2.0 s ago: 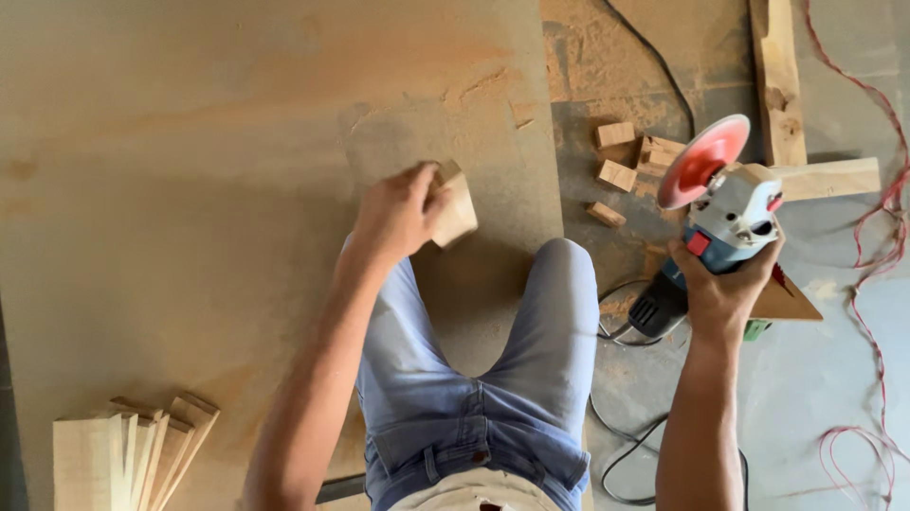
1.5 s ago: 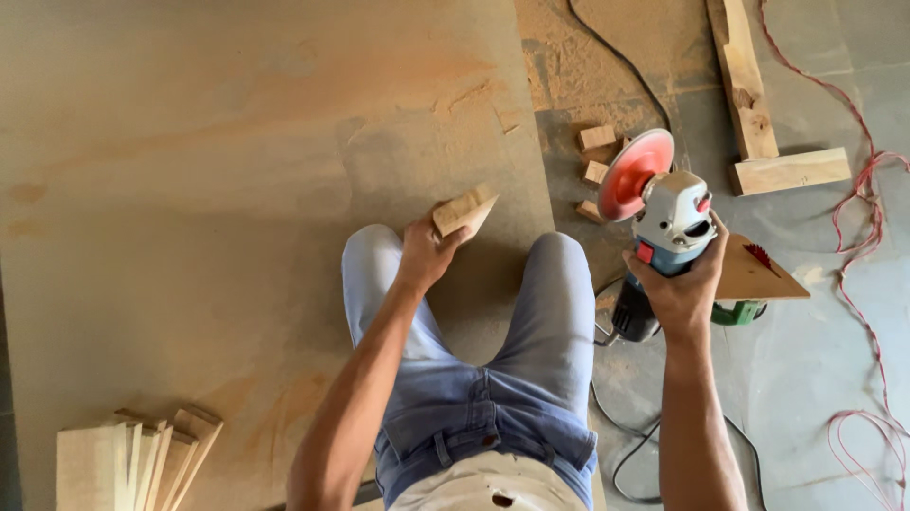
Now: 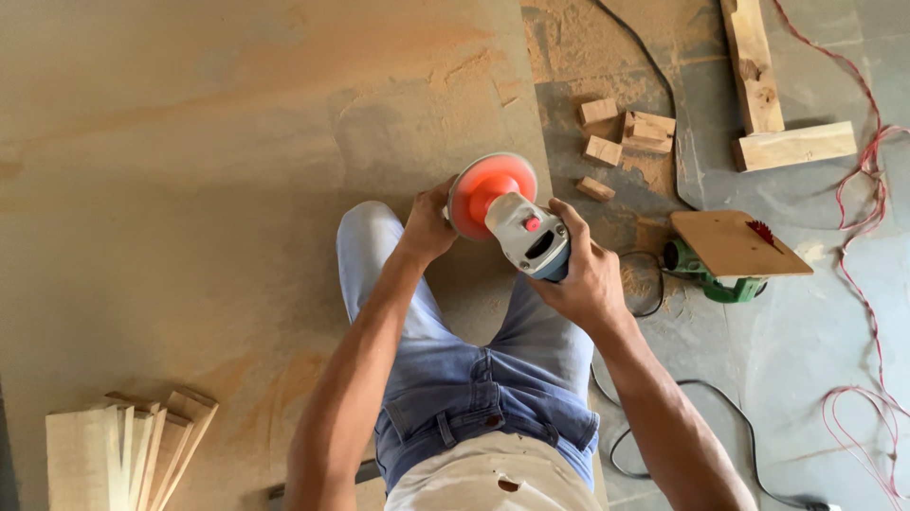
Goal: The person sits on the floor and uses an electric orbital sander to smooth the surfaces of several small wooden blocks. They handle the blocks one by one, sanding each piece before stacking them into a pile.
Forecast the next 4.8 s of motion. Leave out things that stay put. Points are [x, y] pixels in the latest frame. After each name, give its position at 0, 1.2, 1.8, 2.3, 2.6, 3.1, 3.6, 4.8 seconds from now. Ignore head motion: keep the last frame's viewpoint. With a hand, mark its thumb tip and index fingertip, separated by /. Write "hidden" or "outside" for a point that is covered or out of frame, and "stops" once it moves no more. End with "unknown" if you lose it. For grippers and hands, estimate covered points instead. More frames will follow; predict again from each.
angle grinder with orange sanding disc: [523, 231] [524, 222] [552, 220] [603, 198] [574, 216] [589, 212] [526, 233] [544, 226]
tapered wooden block: [446, 210] [446, 204] [460, 194] [474, 185] [472, 192] [479, 194] [450, 209] [458, 201]
right hand: [523, 269]/[559, 200] [528, 262]/[563, 189] [547, 260]/[591, 189] [579, 237]/[639, 172] [561, 255]/[610, 184] [571, 251]/[625, 184] [532, 271]/[565, 198] [537, 264]/[588, 193]

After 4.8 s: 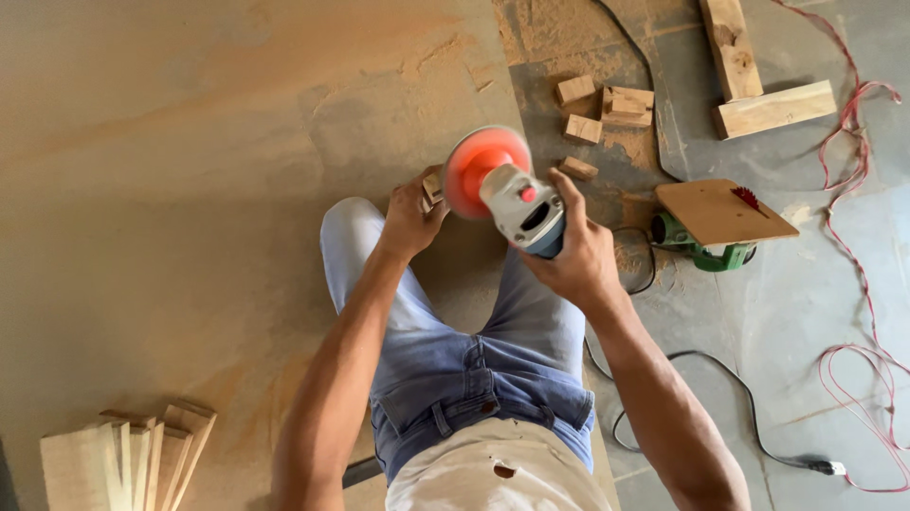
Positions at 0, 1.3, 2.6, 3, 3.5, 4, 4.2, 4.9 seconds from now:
angle grinder with orange sanding disc: [519, 206] [636, 165] [476, 237] [484, 233] [511, 217] [565, 182] [545, 193] [475, 234]
tapered wooden block: [434, 189] [427, 174] [403, 215] [405, 210] [416, 202] [432, 192] [432, 191] [404, 214]
left hand: [446, 201]/[449, 171] [433, 145]/[416, 128] [422, 210]/[418, 179] [422, 214]/[423, 179] [430, 210]/[425, 183] [429, 211]/[424, 178] [429, 207]/[424, 174] [414, 218]/[416, 178]
right hand: [515, 245]/[559, 169] [600, 204]/[667, 145] [484, 273]/[507, 198] [488, 270]/[517, 192] [510, 253]/[548, 176] [547, 225]/[603, 150] [534, 234]/[581, 158] [487, 273]/[511, 192]

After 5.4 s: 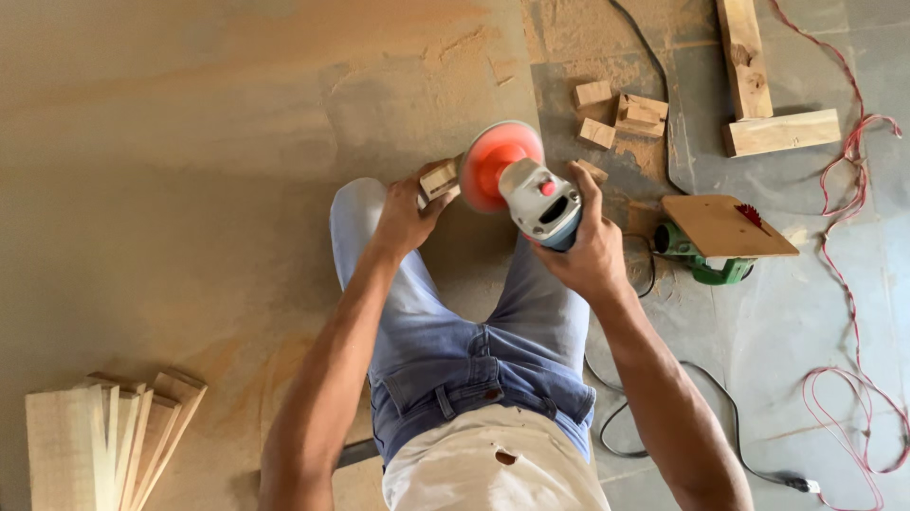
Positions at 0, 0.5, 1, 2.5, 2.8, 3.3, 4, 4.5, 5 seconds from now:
angle grinder with orange sanding disc: [537, 199] [566, 187] [568, 184] [584, 178] [550, 191] [542, 200] [602, 167] [616, 168] [561, 180]
tapered wooden block: [439, 180] [452, 177] [453, 176] [454, 176] [446, 178] [441, 185] [454, 178] [406, 160] [423, 157]
left hand: [449, 195]/[449, 164] [453, 195]/[451, 166] [450, 194]/[450, 164] [450, 190]/[449, 162] [450, 192]/[449, 164] [447, 195]/[448, 166] [450, 193]/[441, 146] [436, 172]/[382, 122] [451, 193]/[400, 125]
right hand: [530, 237]/[581, 163] [552, 227]/[606, 154] [555, 226]/[607, 153] [563, 219]/[623, 149] [542, 232]/[591, 157] [533, 233]/[581, 164] [572, 209]/[634, 144] [580, 207]/[645, 147] [544, 217]/[593, 146]

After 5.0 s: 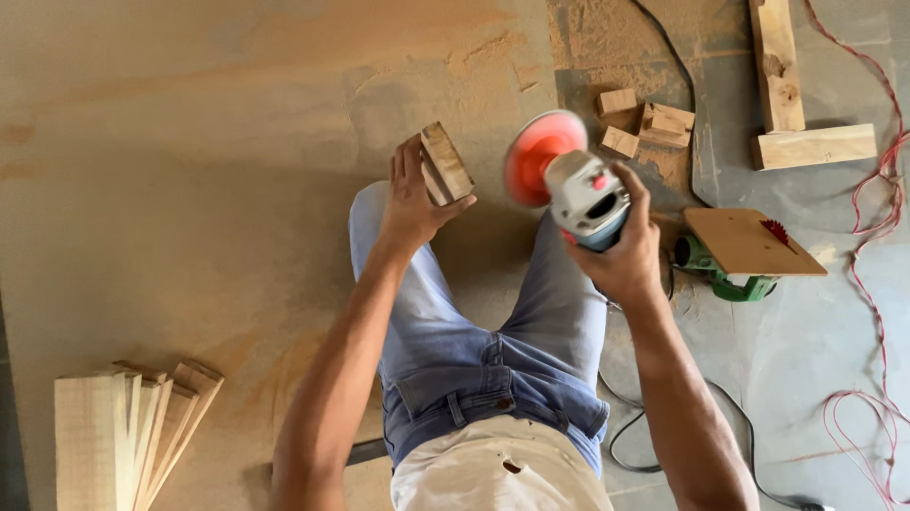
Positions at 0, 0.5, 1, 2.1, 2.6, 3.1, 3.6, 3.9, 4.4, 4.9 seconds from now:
angle grinder with orange sanding disc: [584, 194] [534, 218] [531, 219] [556, 201] [550, 205] [529, 220] [529, 219] [572, 196] [642, 186] [638, 201]
tapered wooden block: [445, 165] [437, 165] [436, 164] [438, 167] [434, 172] [432, 169] [433, 168] [433, 170] [440, 161] [461, 186]
left hand: [472, 201]/[424, 132] [471, 198]/[420, 134] [469, 197]/[417, 134] [466, 200]/[412, 137] [464, 204]/[411, 138] [467, 203]/[413, 137] [467, 203]/[415, 137] [463, 199]/[403, 132] [446, 173]/[428, 148] [451, 135]/[457, 162]
right hand: [565, 232]/[619, 162] [529, 256]/[566, 179] [530, 255]/[566, 181] [546, 241]/[592, 167] [542, 242]/[586, 170] [528, 256]/[562, 182] [531, 256]/[563, 180] [556, 234]/[606, 162] [603, 226]/[675, 164] [600, 242]/[672, 178]

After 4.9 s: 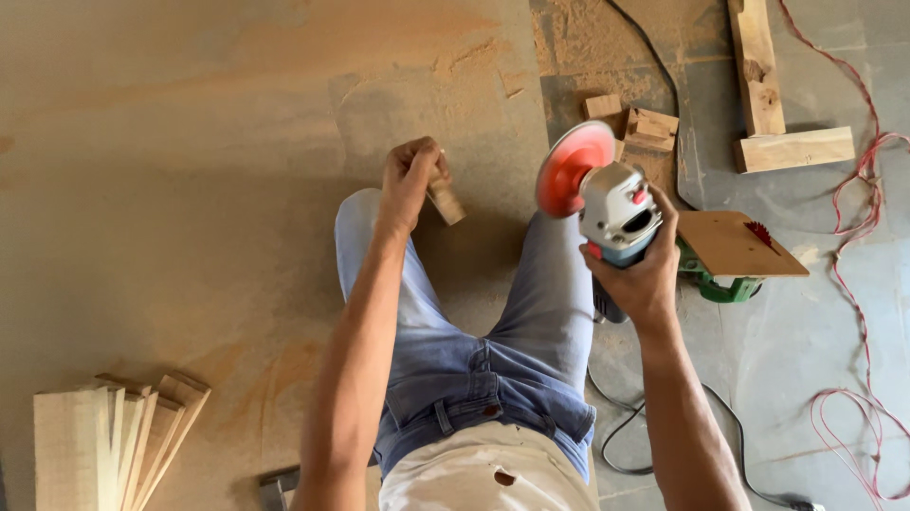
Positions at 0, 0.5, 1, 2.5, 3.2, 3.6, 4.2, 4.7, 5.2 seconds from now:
angle grinder with orange sanding disc: [617, 209] [560, 221] [530, 228] [589, 192] [559, 217] [584, 202] [662, 198] [610, 131] [585, 134]
tapered wooden block: [444, 196] [451, 184] [449, 176] [456, 184] [454, 187] [456, 188] [448, 176] [467, 166] [469, 171]
left hand: [432, 146]/[439, 172] [449, 129]/[446, 154] [450, 130]/[454, 152] [459, 125]/[453, 152] [455, 125]/[453, 155] [460, 124]/[450, 114] [479, 203]/[453, 150] [482, 193]/[468, 137] [488, 197]/[476, 138]
right hand: [581, 249]/[649, 185] [545, 257]/[595, 185] [529, 267]/[562, 192] [563, 244]/[626, 169] [556, 263]/[597, 183] [565, 251]/[618, 176] [622, 234]/[692, 183] [594, 179]/[647, 98] [575, 188]/[619, 100]

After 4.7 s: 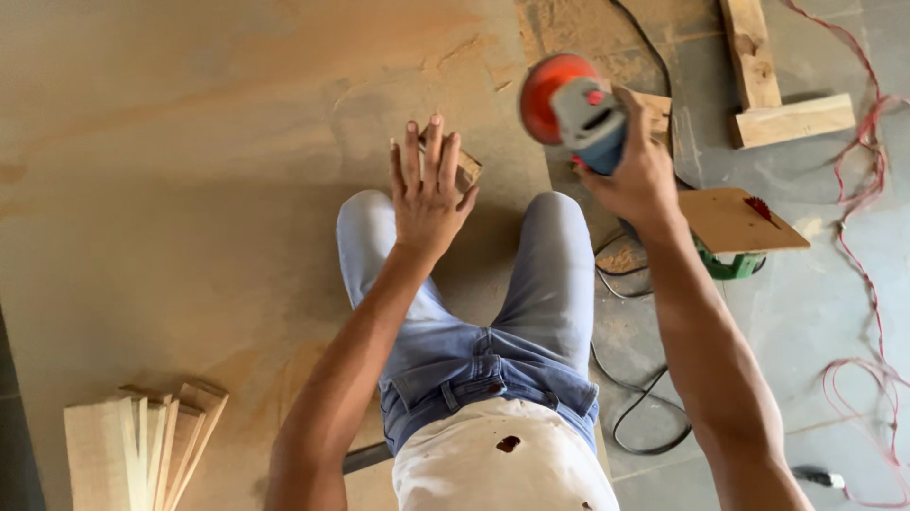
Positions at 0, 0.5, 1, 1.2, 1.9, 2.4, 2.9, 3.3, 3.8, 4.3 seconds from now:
angle grinder with orange sanding disc: [590, 118] [566, 123] [559, 151] [557, 148] [558, 150] [607, 146] [646, 159] [682, 109] [631, 138] [636, 133]
tapered wooden block: [455, 162] [457, 167] [460, 163] [465, 166] [452, 184] [452, 186] [462, 186] [491, 160] [511, 114] [422, 155]
left hand: [473, 188]/[454, 134] [478, 191]/[460, 135] [481, 185]/[453, 119] [480, 185]/[447, 117] [451, 169]/[434, 142] [442, 178]/[435, 153] [458, 185]/[462, 160] [482, 168]/[502, 138] [491, 124]/[499, 103] [378, 129]/[364, 125]
right hand: [580, 166]/[624, 83] [562, 176]/[598, 87] [554, 192]/[582, 115] [553, 193]/[584, 113] [550, 193]/[585, 120] [585, 193]/[641, 121] [619, 193]/[630, 173] [655, 164]/[674, 146] [615, 172]/[635, 168] [577, 183]/[605, 165]

